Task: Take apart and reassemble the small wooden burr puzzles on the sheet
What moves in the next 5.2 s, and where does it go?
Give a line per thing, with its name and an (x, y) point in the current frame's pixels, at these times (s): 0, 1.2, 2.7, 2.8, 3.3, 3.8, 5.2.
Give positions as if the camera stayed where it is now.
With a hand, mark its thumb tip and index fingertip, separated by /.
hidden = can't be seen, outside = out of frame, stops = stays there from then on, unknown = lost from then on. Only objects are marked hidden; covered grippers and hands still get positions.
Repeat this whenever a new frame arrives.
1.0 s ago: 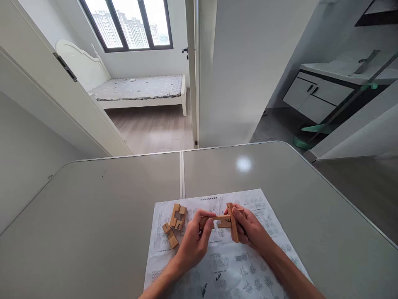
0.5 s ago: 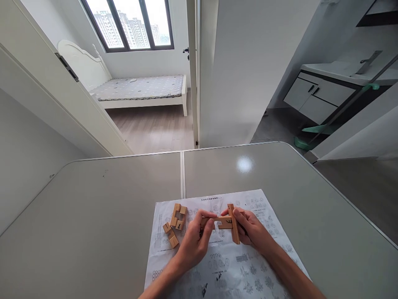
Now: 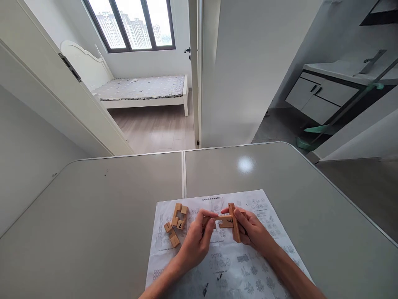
reddish flat-slat wooden cross puzzle: (229, 223) (228, 223) (226, 223) (223, 218) stops
left hand: (213, 220)/(217, 220) (214, 221)/(218, 221) (212, 219)/(216, 221) (209, 215)/(213, 218) (209, 213)/(212, 218) (210, 214)/(213, 218) (215, 216)/(214, 224)
right hand: (234, 209)/(222, 215) (232, 209)/(219, 215) (225, 217)/(217, 210) (225, 220)/(221, 202) (225, 229)/(219, 199) (223, 232)/(218, 202) (227, 232)/(215, 207)

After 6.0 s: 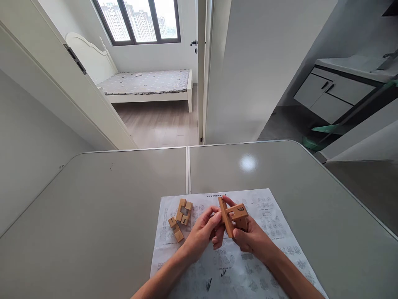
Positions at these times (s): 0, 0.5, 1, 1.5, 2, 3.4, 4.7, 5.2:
reddish flat-slat wooden cross puzzle: (231, 216) (231, 217) (231, 217) (231, 217) (218, 205) (223, 206) (226, 211) (230, 218)
left hand: (221, 213)/(222, 220) (221, 214)/(222, 221) (221, 214)/(221, 223) (221, 215)/(221, 223) (215, 207)/(217, 216) (220, 210)/(225, 216) (225, 213)/(237, 224) (233, 229)/(240, 240)
right hand: (233, 231)/(221, 202) (231, 231)/(221, 201) (231, 231)/(221, 202) (232, 231)/(221, 202) (243, 201)/(238, 218) (242, 209)/(237, 203) (239, 210)/(231, 204) (235, 213)/(232, 212)

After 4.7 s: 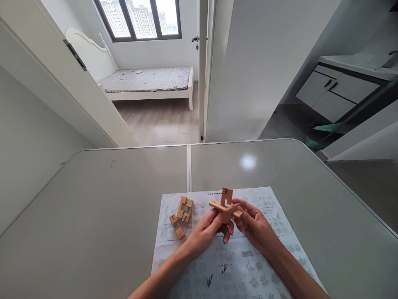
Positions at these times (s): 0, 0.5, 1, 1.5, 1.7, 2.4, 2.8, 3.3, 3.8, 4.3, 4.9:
reddish flat-slat wooden cross puzzle: (226, 208) (230, 215) (232, 215) (227, 211) (235, 195) (257, 186) stops
light wooden block burr puzzle: (182, 215) (182, 215) (182, 215) (182, 215) (182, 215) (182, 215) (182, 215) (182, 215) (181, 216) (182, 212) (215, 217)
left hand: (225, 211)/(237, 221) (234, 226)/(241, 237) (234, 227)/(237, 240) (224, 219)/(228, 234) (225, 217)/(228, 234) (231, 226)/(226, 231) (232, 227)/(227, 231) (222, 249)/(222, 246) (183, 235)/(173, 199) (185, 225)/(187, 197) (215, 230)/(219, 204)
right hand: (239, 207)/(231, 202) (236, 211)/(232, 209) (239, 208)/(236, 208) (235, 215)/(223, 218) (242, 202)/(239, 211) (259, 192)/(257, 193) (255, 192)/(249, 196) (238, 206)/(238, 209) (238, 207)/(236, 211) (239, 210)/(236, 213) (226, 226)/(224, 212)

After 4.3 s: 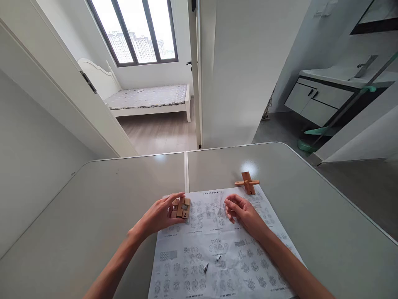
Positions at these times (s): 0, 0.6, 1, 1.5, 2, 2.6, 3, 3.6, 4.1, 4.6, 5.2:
light wooden block burr puzzle: (181, 208) (209, 211) (210, 210) (209, 207) (210, 206) (211, 210) stops
left hand: (183, 220)/(185, 196) (210, 223)/(213, 200) (208, 223)/(209, 203) (202, 213)/(199, 192) (194, 200)/(198, 190) (199, 212)/(205, 205) (201, 215)/(207, 209) (203, 218)/(205, 215) (203, 214)/(202, 215) (206, 216)/(202, 210) (205, 215)/(204, 208)
right hand: (227, 201)/(227, 206) (219, 218)/(217, 206) (218, 222)/(214, 202) (217, 218)/(216, 198) (217, 216)/(216, 196) (213, 223)/(213, 199) (212, 223)/(211, 200) (210, 226)/(210, 203) (209, 226)/(210, 203) (209, 225)/(208, 204) (208, 223)/(206, 203)

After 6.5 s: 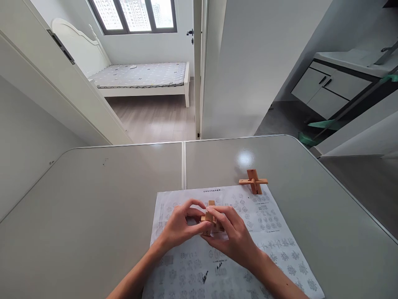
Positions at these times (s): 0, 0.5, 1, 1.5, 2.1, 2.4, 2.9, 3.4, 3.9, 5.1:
light wooden block burr puzzle: (211, 218) (199, 205) (198, 202) (208, 211) (210, 212) (209, 215) (211, 213) (216, 220) (211, 220) (235, 190)
left hand: (211, 223)/(205, 211) (193, 195)/(195, 194) (191, 197)/(193, 192) (198, 205)/(203, 199) (202, 209)/(205, 201) (204, 213)/(209, 205) (210, 226)/(210, 207) (216, 237)/(214, 207) (211, 236)/(210, 208) (199, 206)/(204, 204)
right hand: (207, 229)/(208, 209) (210, 221)/(212, 214) (222, 210)/(216, 208) (214, 218)/(214, 213) (219, 211)/(211, 207) (219, 213)/(215, 208) (218, 213)/(219, 207) (226, 208)/(215, 210) (220, 213)/(219, 228) (238, 193)/(233, 201)

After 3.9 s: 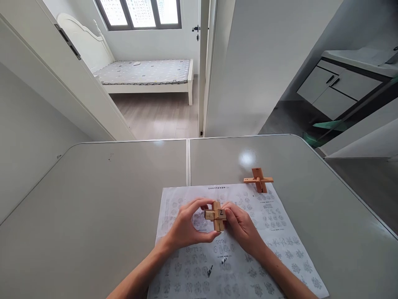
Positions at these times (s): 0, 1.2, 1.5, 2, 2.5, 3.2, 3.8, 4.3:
light wooden block burr puzzle: (216, 216) (240, 187) stops
left hand: (216, 231)/(216, 203) (205, 201)/(209, 200) (206, 202)/(209, 201) (206, 204)/(209, 204) (207, 204)/(209, 205) (208, 208)/(212, 210) stops
right hand: (226, 209)/(224, 224) (244, 189)/(238, 198) (243, 189)/(238, 198) (244, 190)/(240, 197) (235, 195)/(230, 204) (227, 208)/(226, 211) (231, 224)/(226, 219) (231, 221)/(225, 217)

